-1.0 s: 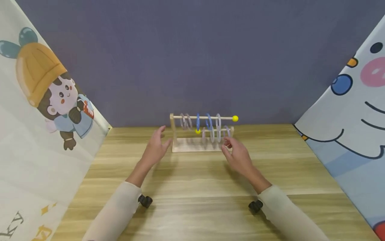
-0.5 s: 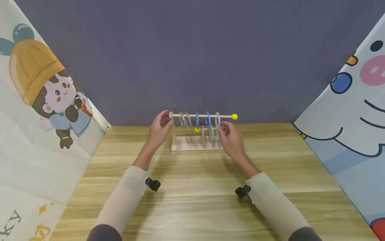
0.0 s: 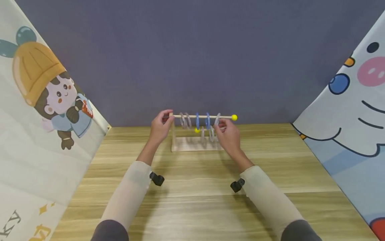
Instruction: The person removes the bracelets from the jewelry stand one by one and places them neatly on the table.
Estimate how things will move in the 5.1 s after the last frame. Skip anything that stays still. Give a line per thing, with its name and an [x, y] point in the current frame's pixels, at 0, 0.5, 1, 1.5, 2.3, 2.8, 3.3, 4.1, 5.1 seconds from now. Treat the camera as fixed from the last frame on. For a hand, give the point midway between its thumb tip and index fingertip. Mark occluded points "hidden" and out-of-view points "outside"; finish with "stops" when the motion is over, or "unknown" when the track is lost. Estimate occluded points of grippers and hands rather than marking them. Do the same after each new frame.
pale lilac bracelet: [217, 121] [218, 121] [217, 120] [224, 119] [238, 118] [239, 122] [236, 130] [215, 145] [192, 169]
right hand: [219, 122] [217, 124] [219, 123] [227, 123] [241, 122] [241, 127] [241, 134] [217, 153] [194, 175]

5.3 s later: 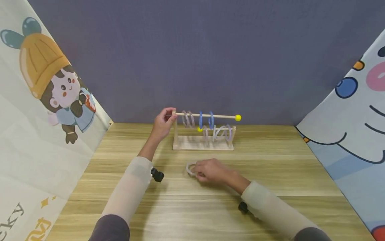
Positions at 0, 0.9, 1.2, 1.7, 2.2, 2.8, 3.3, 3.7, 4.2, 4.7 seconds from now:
blue bracelet: [211, 120] [211, 120] [211, 120] [211, 120] [211, 120] [211, 120] [213, 124] [213, 123] [215, 124] [222, 123]
right hand: [196, 176] [194, 184] [194, 184] [195, 170] [203, 145] [216, 130] [215, 127] [215, 127] [216, 127] [223, 126]

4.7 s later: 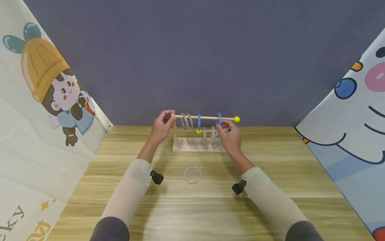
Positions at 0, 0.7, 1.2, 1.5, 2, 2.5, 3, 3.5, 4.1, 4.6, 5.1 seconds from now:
blue bracelet: [220, 120] [228, 120] [235, 119] [239, 120] [242, 122] [242, 127] [235, 132] [224, 142] [213, 162] [211, 168] [211, 171]
right hand: [221, 124] [229, 123] [236, 123] [239, 123] [243, 126] [243, 132] [237, 138] [225, 150] [215, 169] [213, 177] [214, 182]

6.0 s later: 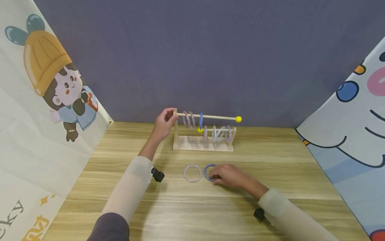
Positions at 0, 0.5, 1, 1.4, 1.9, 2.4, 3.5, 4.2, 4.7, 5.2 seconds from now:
blue bracelet: [201, 120] [201, 120] [201, 120] [201, 120] [201, 120] [201, 125] [203, 124] [210, 124] [219, 124] [229, 124]
right hand: [214, 184] [214, 181] [213, 159] [213, 141] [208, 134] [204, 129] [204, 128] [213, 128] [221, 128] [231, 128]

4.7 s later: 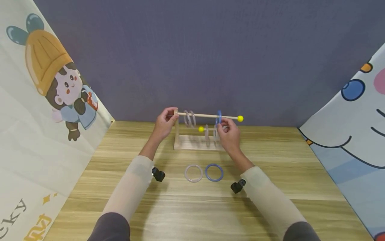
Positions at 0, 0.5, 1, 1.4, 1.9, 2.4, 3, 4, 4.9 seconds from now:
blue bracelet: [219, 118] [228, 119] [238, 118] [245, 119] [247, 125] [242, 136] [236, 157] [233, 171] [232, 173]
right hand: [221, 122] [231, 122] [240, 122] [249, 123] [249, 131] [245, 141] [236, 161] [233, 180] [232, 182]

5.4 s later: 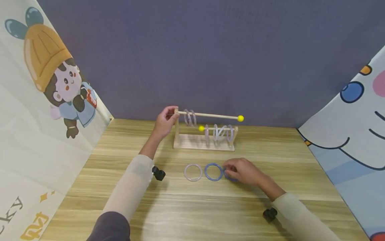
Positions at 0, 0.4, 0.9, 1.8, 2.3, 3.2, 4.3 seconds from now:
translucent mauve bracelet: [194, 118] [194, 118] [194, 118] [194, 118] [194, 116] [200, 116] [220, 118]
right hand: [226, 172] [217, 156] [208, 138] [198, 122] [196, 120] [201, 120] [221, 122]

